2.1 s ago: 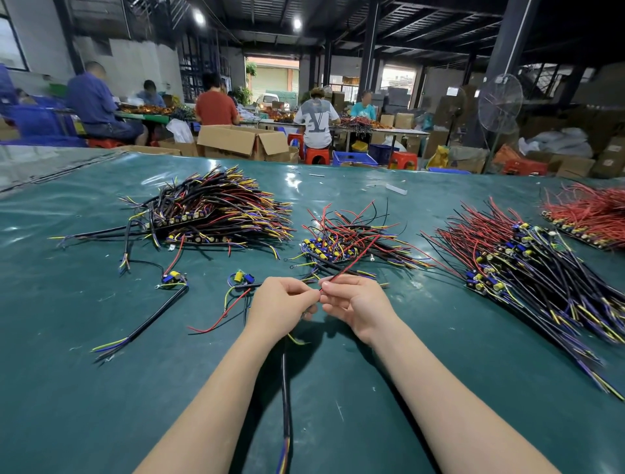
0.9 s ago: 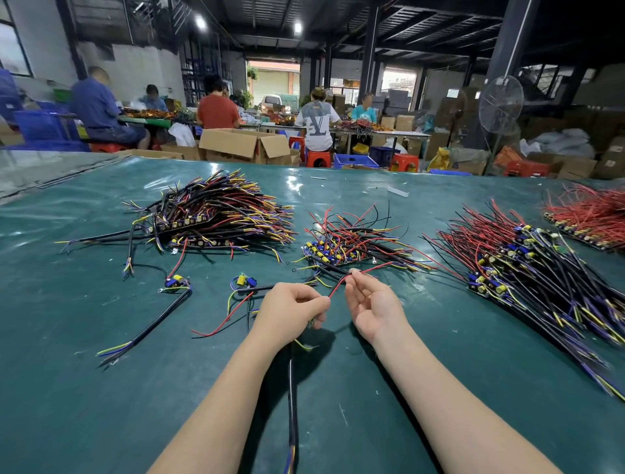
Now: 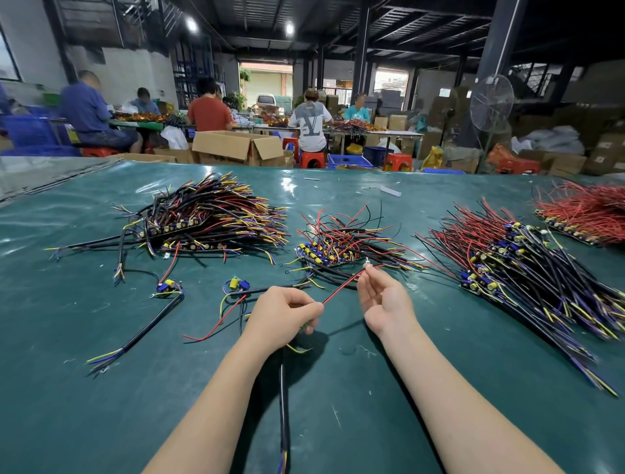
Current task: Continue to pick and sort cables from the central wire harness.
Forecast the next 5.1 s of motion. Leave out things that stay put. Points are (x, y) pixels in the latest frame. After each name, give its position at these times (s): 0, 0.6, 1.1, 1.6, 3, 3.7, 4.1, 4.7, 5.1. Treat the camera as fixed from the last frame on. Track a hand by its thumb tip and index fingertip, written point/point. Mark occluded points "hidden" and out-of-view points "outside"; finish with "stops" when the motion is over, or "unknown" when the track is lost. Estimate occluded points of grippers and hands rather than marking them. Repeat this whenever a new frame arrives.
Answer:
left hand: (319, 306)/(318, 324) (319, 312)/(318, 325) (320, 303)/(317, 325) (317, 299)/(322, 307) (311, 297)/(315, 312) (315, 298)/(319, 313) (317, 296)/(323, 315) (324, 296)/(327, 308) (319, 301)/(322, 315)
right hand: (360, 266)/(365, 266) (369, 267)/(367, 270) (362, 265)/(358, 268) (324, 282)/(321, 288) (314, 289)/(320, 293) (320, 283)/(327, 284) (332, 279)/(335, 279) (346, 274)/(353, 274) (364, 272)/(362, 276)

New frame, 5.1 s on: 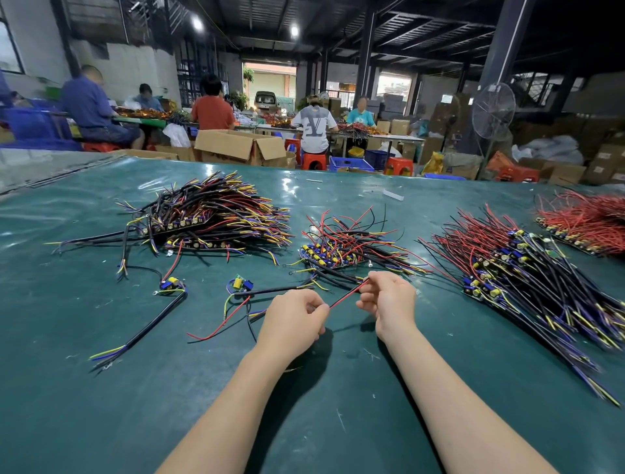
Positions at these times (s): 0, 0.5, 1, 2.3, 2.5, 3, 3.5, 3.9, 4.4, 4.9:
black-sleeved cable assembly with blue-yellow module and red lead: (298, 329) (300, 329) (298, 330) (300, 335) (303, 335) (287, 338) (291, 338) (295, 334) (297, 339) (294, 333)
left hand: (323, 303)/(326, 317) (319, 302)/(325, 314) (318, 301)/(325, 309) (320, 318)/(316, 303) (324, 324)/(323, 316) (313, 309)/(319, 321) (321, 313)/(335, 316) (320, 305)/(326, 315) (325, 315)/(326, 326) (324, 293)/(304, 329)
right hand: (368, 275)/(366, 279) (340, 279)/(341, 282) (323, 295)/(325, 294) (326, 303)/(329, 298) (325, 299)/(327, 299) (340, 275)/(339, 285) (342, 277)/(343, 283) (319, 300)/(329, 299) (343, 280)/(349, 277) (355, 266)/(356, 269)

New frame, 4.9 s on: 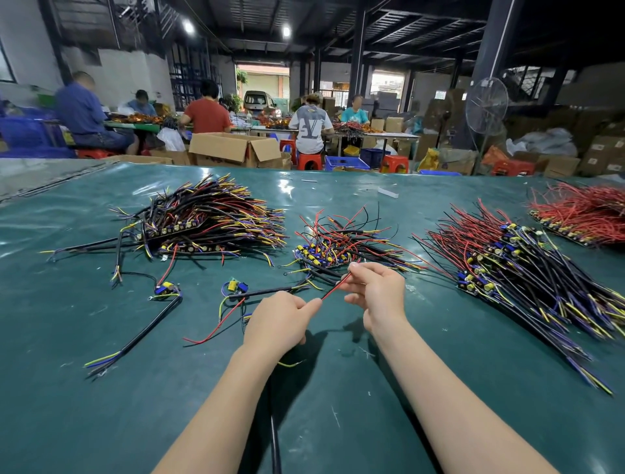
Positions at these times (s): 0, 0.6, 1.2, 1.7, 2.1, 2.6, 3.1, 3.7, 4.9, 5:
black-sleeved cable assembly with blue-yellow module and red lead: (289, 334) (286, 338) (284, 346) (290, 324) (303, 309) (311, 323) (273, 289) (277, 281) stops
left hand: (318, 293)/(298, 329) (320, 301)/(320, 324) (324, 316)/(327, 330) (301, 287)/(296, 290) (302, 309)/(303, 287) (315, 325)/(307, 304) (276, 272)/(271, 262) (264, 261)/(258, 263) (257, 253)/(259, 257) (258, 255)/(261, 258)
right hand: (348, 266)/(349, 268) (354, 269)/(353, 272) (388, 269)/(388, 274) (310, 303)/(306, 301) (313, 290)/(316, 292) (341, 278)/(347, 277) (275, 304)/(285, 326) (292, 295)/(296, 300) (290, 296)/(280, 285) (291, 302)/(285, 292)

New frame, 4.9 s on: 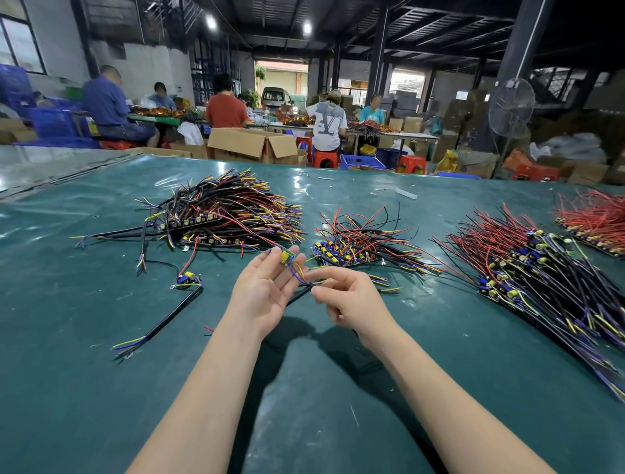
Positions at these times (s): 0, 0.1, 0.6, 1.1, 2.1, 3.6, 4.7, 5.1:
black-sleeved cable assembly with blue-yellow module and red lead: (295, 271) (298, 271) (309, 271) (307, 277) (311, 278) (300, 274) (328, 283) (325, 282)
left hand: (279, 247)/(281, 251) (280, 248)/(283, 252) (295, 251)/(295, 254) (318, 267)/(305, 258) (317, 266)/(315, 270) (305, 263)/(309, 266) (324, 286)/(328, 284) (318, 287)/(320, 283)
right hand: (310, 291)/(301, 279) (311, 297)/(306, 287) (319, 274)/(316, 275) (316, 286)/(316, 288) (311, 284)/(314, 289) (304, 290)/(309, 296) (329, 276)/(335, 276) (333, 273)/(337, 273)

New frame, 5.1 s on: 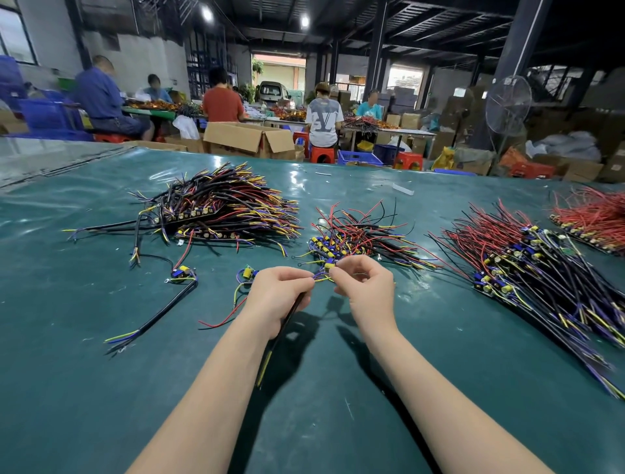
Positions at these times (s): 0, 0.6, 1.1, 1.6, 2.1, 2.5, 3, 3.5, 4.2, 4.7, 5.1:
black-sleeved cable assembly with blue-yellow module and red lead: (321, 277) (325, 276) (331, 278) (334, 273) (335, 274) (333, 273) (336, 274) (334, 273) (336, 273) (330, 271) (340, 274)
left hand: (314, 282)/(316, 278) (310, 282)/(318, 277) (323, 281)/(332, 277) (320, 281)/(328, 283) (320, 275)/(317, 295) (316, 270)/(319, 298) (326, 277)/(329, 289) (319, 274)/(320, 295) (332, 271)/(328, 293) (323, 270)/(326, 292) (335, 278)/(338, 301)
right hand: (329, 268)/(333, 268) (333, 279)/(338, 276) (333, 276)/(337, 275) (330, 270)/(343, 265) (343, 265)/(344, 260) (337, 265)/(337, 259) (343, 273)/(344, 259) (338, 276)/(339, 258) (337, 272)/(343, 255) (320, 270)/(320, 273) (338, 269)/(337, 271)

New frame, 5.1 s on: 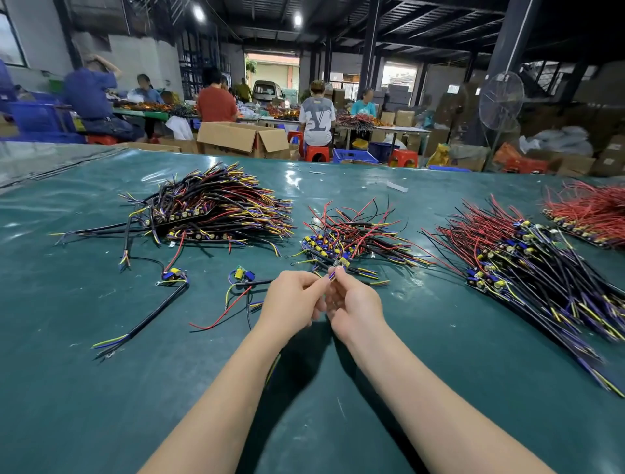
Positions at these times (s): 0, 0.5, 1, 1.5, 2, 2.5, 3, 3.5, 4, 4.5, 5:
black-sleeved cable assembly with blue-yellow module and red lead: (332, 273) (326, 269) (341, 276) (374, 271) (385, 273) stops
left hand: (327, 277)/(330, 299) (321, 278)/(329, 290) (342, 291)/(349, 301) (338, 321)/(351, 326) (348, 324)/(353, 340) (355, 322)/(348, 335) (351, 314)/(351, 318) (344, 329)/(338, 325) (365, 315)/(359, 329) (349, 322)/(356, 338) (367, 307)/(375, 324)
right hand: (331, 267)/(329, 270) (321, 264)/(315, 267) (343, 263)/(334, 267) (379, 258)/(371, 261) (389, 263)/(382, 264) (389, 264)/(381, 265) (396, 264)/(389, 263) (396, 264)/(389, 263) (395, 264)/(386, 265) stops

